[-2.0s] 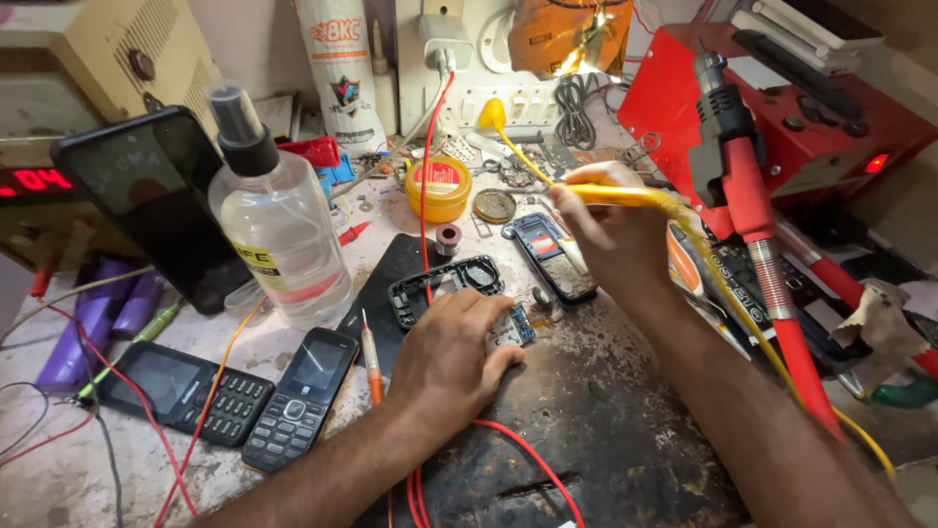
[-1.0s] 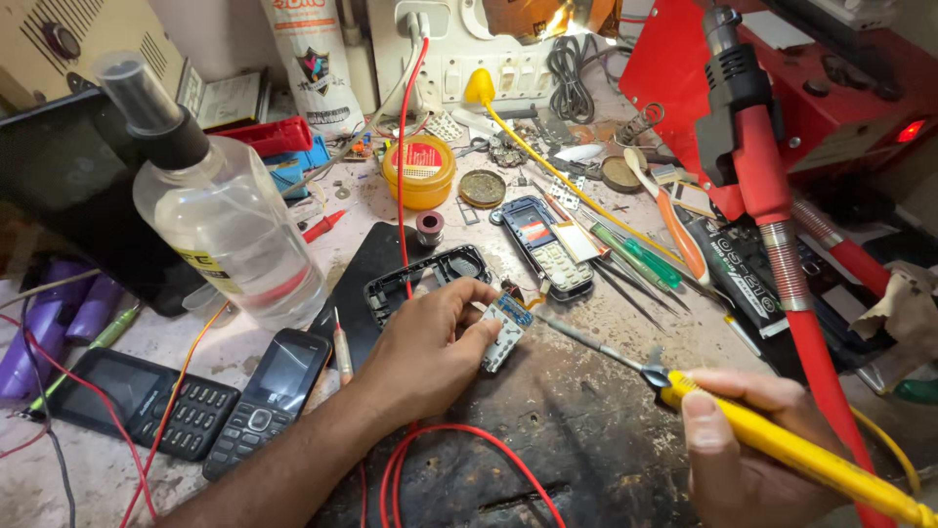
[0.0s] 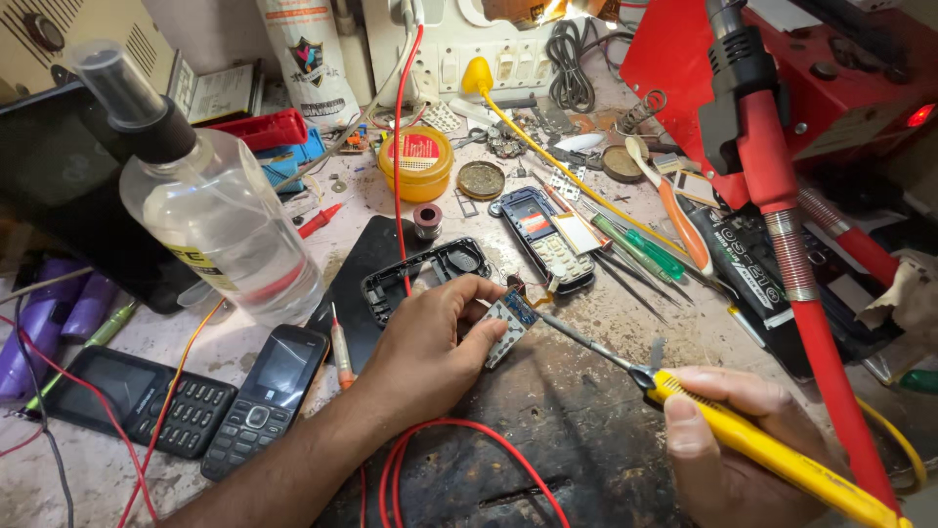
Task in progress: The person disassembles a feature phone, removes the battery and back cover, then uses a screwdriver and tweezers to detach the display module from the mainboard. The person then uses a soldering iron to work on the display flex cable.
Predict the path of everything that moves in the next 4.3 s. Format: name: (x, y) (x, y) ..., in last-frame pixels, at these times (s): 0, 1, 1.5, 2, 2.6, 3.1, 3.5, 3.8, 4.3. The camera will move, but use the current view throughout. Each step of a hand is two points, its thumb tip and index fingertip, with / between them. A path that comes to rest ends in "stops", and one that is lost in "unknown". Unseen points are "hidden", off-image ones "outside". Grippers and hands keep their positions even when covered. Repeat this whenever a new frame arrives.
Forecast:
right hand: (679, 403)/(693, 389) (672, 408)/(692, 388) (667, 412)/(688, 391) (671, 409)/(691, 390) (670, 411)/(689, 392) (671, 407)/(689, 385) (696, 400)/(703, 383) (694, 399)/(709, 384) (661, 414)/(685, 388)

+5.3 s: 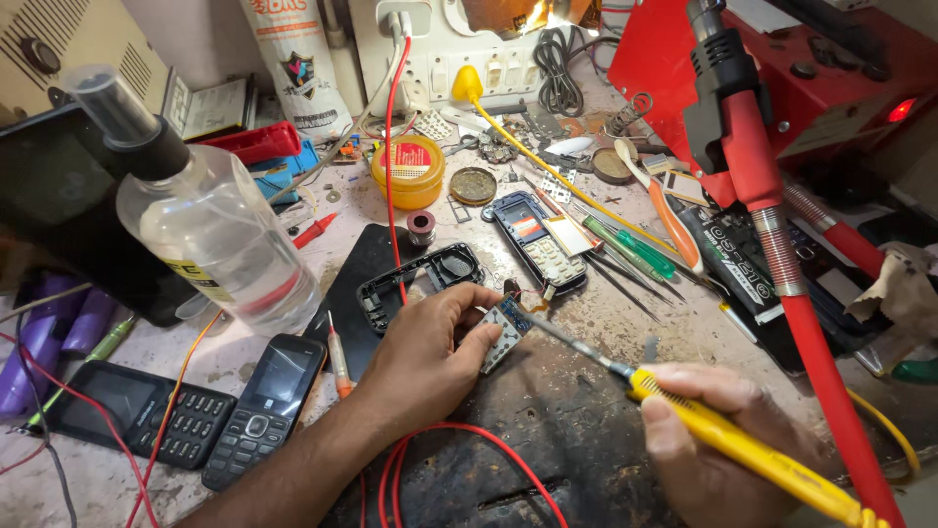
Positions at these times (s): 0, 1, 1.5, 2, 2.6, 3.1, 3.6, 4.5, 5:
yellow soldering iron: (664, 400) (661, 399) (667, 390) (708, 394) (710, 396) (723, 394) (728, 378) (726, 375) (767, 359)
phone mainboard with white keypad contacts: (500, 334) (499, 335) (499, 335) (500, 333) (498, 334) (498, 334) (497, 337) (494, 347) (485, 346)
left hand: (496, 328)/(496, 304) (497, 328)/(497, 305) (496, 328)/(498, 306) (491, 324)/(493, 302) (490, 320)/(492, 302) (488, 321)/(493, 303) (494, 340)/(489, 314) (517, 365)/(515, 344) (535, 356)/(506, 329)
right hand: (655, 403)/(676, 378) (655, 399)/(674, 372) (655, 397)/(672, 372) (713, 395)/(721, 375) (719, 394)/(722, 377) (739, 389)/(733, 385) (741, 369)/(741, 366) (744, 371)/(741, 368) (784, 372)/(788, 355)

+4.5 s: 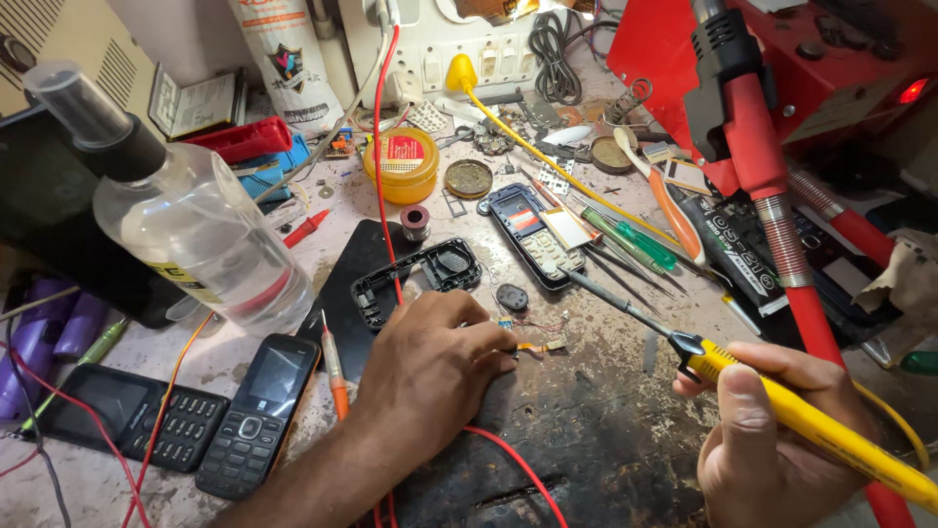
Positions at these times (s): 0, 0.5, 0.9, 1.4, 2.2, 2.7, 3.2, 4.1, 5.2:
yellow soldering iron: (725, 374) (767, 357) (787, 356) (790, 356) (639, 300) (620, 307) (620, 294) (618, 284) (637, 281)
small LCD display module with flex cable: (564, 229) (564, 229) (564, 229) (578, 213) (535, 359) (512, 357) (507, 352) (513, 368) (516, 368)
left hand: (511, 365)/(508, 343) (527, 356)/(498, 329) (590, 244)/(531, 222) (581, 220)/(572, 214) (541, 369)/(549, 355) (499, 378)/(495, 367) (498, 389)/(491, 377) (539, 419)/(508, 385) (543, 415)/(507, 337)
right hand: (744, 370)/(741, 366) (785, 371)/(790, 352) (793, 374)/(812, 352) (796, 376)/(813, 343) (572, 349)/(597, 297) (563, 366)/(593, 311) (570, 360)/(599, 294) (576, 354)/(604, 270) (581, 353)/(617, 267)

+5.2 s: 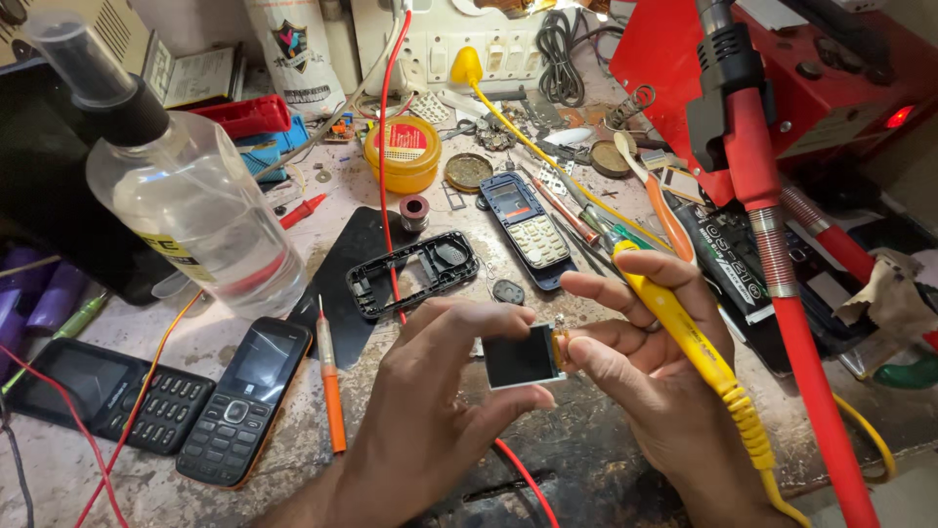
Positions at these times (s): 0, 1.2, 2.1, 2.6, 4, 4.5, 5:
left hand: (547, 403)/(515, 324) (544, 408)/(524, 292) (547, 401)/(500, 271) (539, 395)/(493, 268) (543, 397)/(489, 263) (542, 394)/(486, 263) (544, 392)/(474, 251)

